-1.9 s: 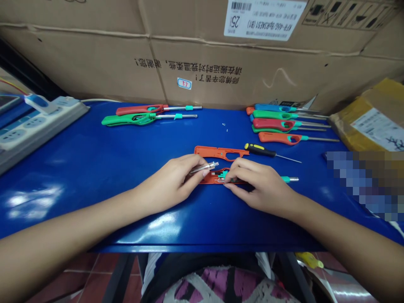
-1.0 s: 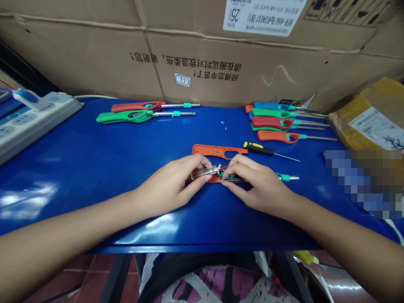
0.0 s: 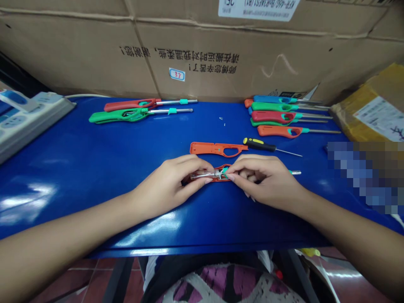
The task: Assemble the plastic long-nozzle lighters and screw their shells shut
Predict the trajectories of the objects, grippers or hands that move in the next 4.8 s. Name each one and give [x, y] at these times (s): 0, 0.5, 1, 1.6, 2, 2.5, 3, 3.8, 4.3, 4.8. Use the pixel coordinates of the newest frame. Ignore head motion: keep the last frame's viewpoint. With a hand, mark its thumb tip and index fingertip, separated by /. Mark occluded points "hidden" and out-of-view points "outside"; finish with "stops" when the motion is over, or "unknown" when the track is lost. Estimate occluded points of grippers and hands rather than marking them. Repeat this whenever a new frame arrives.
right hand: [230, 176]/[227, 179] [231, 178]/[226, 180] [231, 179]/[226, 182] [230, 179]/[224, 182] [230, 179]/[225, 181] [230, 179]/[226, 181] [229, 178]/[226, 182] [230, 179]/[230, 184] [233, 176]/[228, 176] [235, 174]/[224, 169]

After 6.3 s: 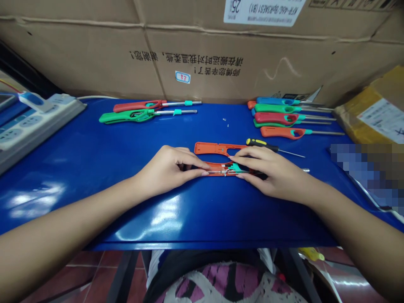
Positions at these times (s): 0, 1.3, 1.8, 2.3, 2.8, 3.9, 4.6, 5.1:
left hand: [207, 174]/[212, 168] [212, 170]/[218, 165] [211, 169]/[216, 165] [210, 170]/[214, 164] [210, 169]/[212, 163] [204, 175]/[226, 173] stops
right hand: [240, 174]/[229, 161] [238, 175]/[224, 156] [239, 175]/[219, 170] [238, 178]/[221, 169] [246, 170]/[229, 157] [241, 173]/[232, 173] [237, 172]/[236, 173] [243, 168]/[243, 170]

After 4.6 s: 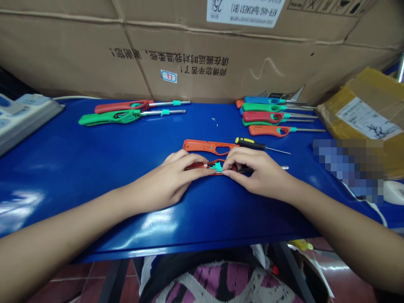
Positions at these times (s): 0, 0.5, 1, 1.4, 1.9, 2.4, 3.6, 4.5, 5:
orange lighter shell cover: [210, 146] [210, 146] [210, 146] [210, 146] [210, 146] [210, 146] [215, 149] [211, 168] [210, 166]
left hand: [192, 177]/[216, 173] [193, 177]/[218, 173] [196, 174]/[201, 167] [195, 172]/[198, 171] [195, 172]/[200, 170] [192, 169]/[197, 158] [190, 159]/[199, 141] [187, 177]/[197, 167] [191, 175]/[196, 166]
right hand: [226, 172]/[225, 173] [231, 168]/[232, 169] [235, 168]/[235, 169] [233, 169]/[235, 171] [236, 167]/[235, 167] [239, 162]/[239, 161] [240, 144]/[241, 142] [231, 174]/[222, 161] [229, 171]/[221, 159]

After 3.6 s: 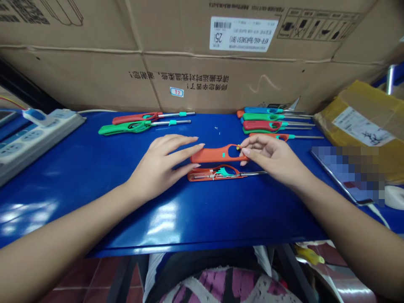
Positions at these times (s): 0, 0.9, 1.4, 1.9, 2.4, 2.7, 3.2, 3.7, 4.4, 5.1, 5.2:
orange lighter shell cover: [218, 155] [214, 172] [214, 171] [214, 170] [204, 153] stops
left hand: [196, 164]/[204, 148] [193, 180]/[202, 171] [197, 178]/[201, 170] [197, 178]/[201, 169] [191, 161]/[191, 152] [192, 162]/[197, 153] [202, 182]/[221, 175] [200, 181]/[220, 174] [200, 176]/[204, 173] stops
right hand: [240, 150]/[241, 149] [233, 177]/[225, 166] [231, 175]/[223, 164] [232, 173]/[222, 163] [237, 166]/[236, 166] [232, 172]/[233, 174] [233, 171]/[233, 174] [236, 171]/[228, 169] [234, 183]/[217, 166] [242, 166]/[231, 156] [242, 167]/[238, 165]

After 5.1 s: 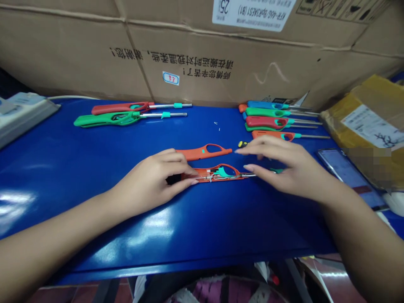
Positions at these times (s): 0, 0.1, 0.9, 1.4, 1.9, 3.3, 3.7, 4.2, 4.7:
left hand: [197, 181]/[201, 177] [197, 181]/[201, 177] [198, 180]/[202, 177] [199, 181]/[204, 177] [200, 181]/[203, 177] [214, 185]/[221, 177] [211, 181]/[220, 178] [211, 178]/[219, 178] [213, 178]/[219, 178]
right hand: [246, 170]/[234, 157] [247, 170]/[242, 168] [239, 176]/[239, 175] [243, 178]/[238, 179] [242, 179]/[238, 178] [243, 180]/[237, 181] [241, 184]/[234, 183] stops

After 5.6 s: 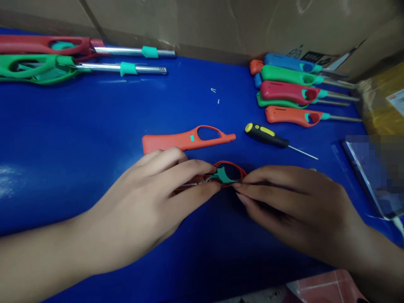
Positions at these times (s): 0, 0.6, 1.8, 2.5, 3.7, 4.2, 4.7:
orange lighter body with metal nozzle: [223, 174] [224, 175] [224, 176] [224, 175] [223, 188] [226, 191] [223, 188]
orange lighter shell cover: [187, 141] [187, 141] [187, 141] [187, 141] [170, 133] [212, 179] [209, 186]
left hand: [196, 192]/[220, 184] [200, 193]/[221, 186] [203, 195]/[220, 184] [203, 194]/[215, 187] [157, 157]/[164, 136] [190, 206]/[200, 175] [193, 214]/[199, 187]
right hand: [248, 197]/[237, 194] [249, 194]/[239, 192] [246, 193]/[237, 191] [246, 198]/[239, 193] [257, 176]/[241, 140] [253, 183]/[255, 172] [251, 186]/[252, 180]

